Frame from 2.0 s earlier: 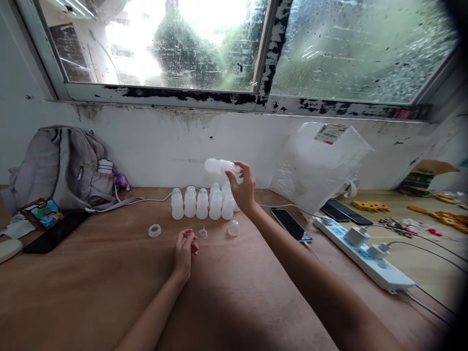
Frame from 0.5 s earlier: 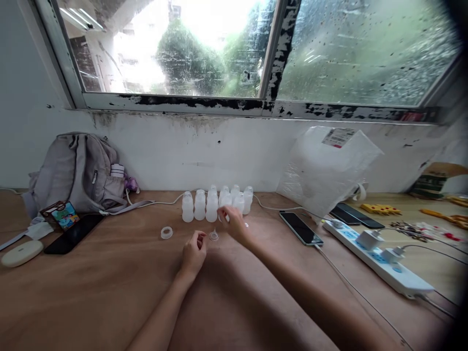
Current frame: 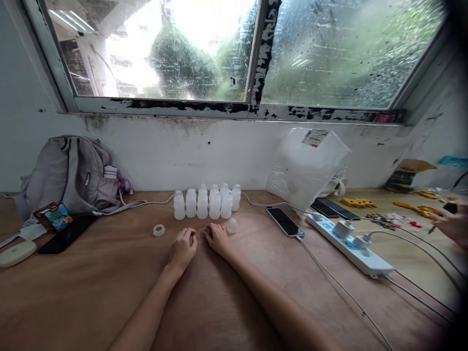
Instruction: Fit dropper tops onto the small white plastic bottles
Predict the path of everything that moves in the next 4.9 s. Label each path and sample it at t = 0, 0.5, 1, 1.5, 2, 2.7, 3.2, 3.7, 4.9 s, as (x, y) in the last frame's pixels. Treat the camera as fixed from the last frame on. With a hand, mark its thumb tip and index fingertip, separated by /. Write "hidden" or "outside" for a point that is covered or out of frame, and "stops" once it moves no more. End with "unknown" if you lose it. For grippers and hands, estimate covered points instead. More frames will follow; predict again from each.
white screw collar ring: (159, 230) (159, 230) (189, 238) (201, 242) (209, 243) (211, 245) stops
clear silicone dropper nipple: (205, 232) (230, 236) (226, 236) (227, 237) (218, 243) (215, 244) stops
left hand: (193, 237)/(197, 235) (182, 236)/(176, 224) (192, 239)/(192, 235) (206, 246)/(204, 236) (213, 248)/(211, 234) (214, 251)/(212, 241) (210, 244)/(209, 242) (210, 242)/(208, 244) (214, 248)/(212, 242)
right hand: (206, 232)/(205, 229) (229, 238)/(227, 234) (223, 238)/(223, 234) (228, 238)/(222, 229) (224, 246)/(215, 235) (217, 248)/(213, 237) (219, 248)/(215, 238) (219, 244)/(216, 235) (216, 246)/(216, 240)

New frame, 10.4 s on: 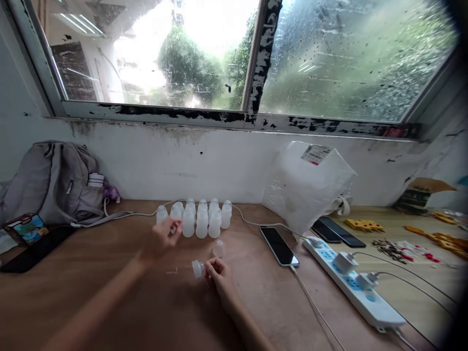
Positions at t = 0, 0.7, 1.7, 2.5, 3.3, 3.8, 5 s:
white plastic bottle: hidden (178, 205) (184, 269) (190, 272) (190, 280) (188, 275) (198, 279)
white screw collar ring: (197, 268) (197, 271) (210, 261) (204, 263) (207, 272) (204, 270) (210, 272)
clear silicone dropper nipple: (204, 267) (203, 271) (217, 260) (211, 261) (214, 270) (211, 265) (216, 269)
left hand: (181, 226)/(183, 223) (183, 198)/(178, 196) (180, 258)/(175, 244) (196, 282)/(191, 257) (195, 289)/(197, 268) (194, 284)/(194, 264) (196, 287)/(200, 266)
right hand: (206, 261)/(207, 270) (204, 262)/(207, 268) (218, 254)/(218, 256) (215, 258)/(214, 259) (214, 257)/(222, 272) (215, 258)/(216, 267) (225, 253)/(227, 239)

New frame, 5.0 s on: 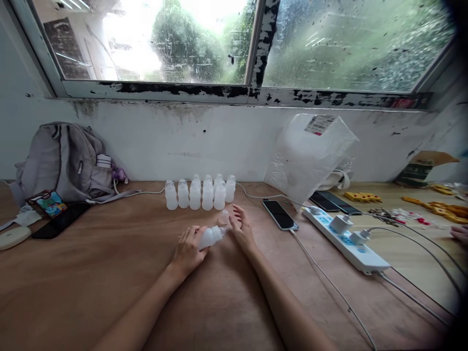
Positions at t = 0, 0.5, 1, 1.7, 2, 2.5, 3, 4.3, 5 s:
white plastic bottle: (207, 239) (199, 234) (204, 240) (207, 245) (208, 245) (204, 247) (203, 252) (200, 231) (179, 159)
white screw collar ring: (217, 233) (209, 229) (217, 237) (219, 240) (219, 240) (218, 244) (217, 250) (201, 220) (174, 147)
clear silicone dropper nipple: (223, 230) (215, 225) (223, 236) hidden hidden hidden hidden hidden hidden
clear dome cap: (224, 217) (231, 219) (226, 236) (225, 239) (226, 240) (226, 242) (224, 249) (200, 214) (172, 139)
left hand: (206, 245)/(208, 228) (200, 240)/(201, 223) (203, 245)/(208, 229) (208, 251)/(211, 233) (206, 251)/(212, 232) (204, 255)/(210, 234) (202, 261)/(209, 241) (207, 237)/(195, 218) (177, 143)/(169, 140)
right hand: (230, 217)/(231, 206) (234, 215)/(234, 211) (229, 216)/(221, 227) (224, 219)/(221, 230) (226, 219)/(223, 229) (225, 216)/(215, 230) (215, 228)/(213, 242) (220, 221)/(212, 223) (214, 226)/(213, 231)

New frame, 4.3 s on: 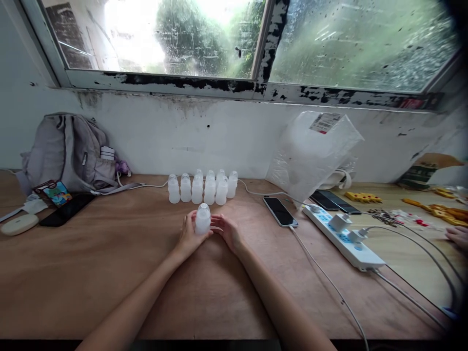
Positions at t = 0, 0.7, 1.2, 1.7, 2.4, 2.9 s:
white plastic bottle: (203, 223) (184, 153) (187, 180) stops
white screw collar ring: (203, 214) (179, 140) hidden hidden hidden hidden
clear dome cap: (203, 208) (177, 133) hidden hidden hidden hidden
left hand: (209, 230)/(198, 211) (182, 137)/(174, 133) (190, 171)/(185, 166) (192, 174)/(189, 172) (201, 205)/(205, 199) (196, 226)/(198, 220)
right hand: (223, 215)/(214, 217) (217, 220)/(216, 225) (219, 216)/(216, 220) (221, 214)/(218, 216) (234, 211)/(229, 212) (268, 217)/(274, 210)

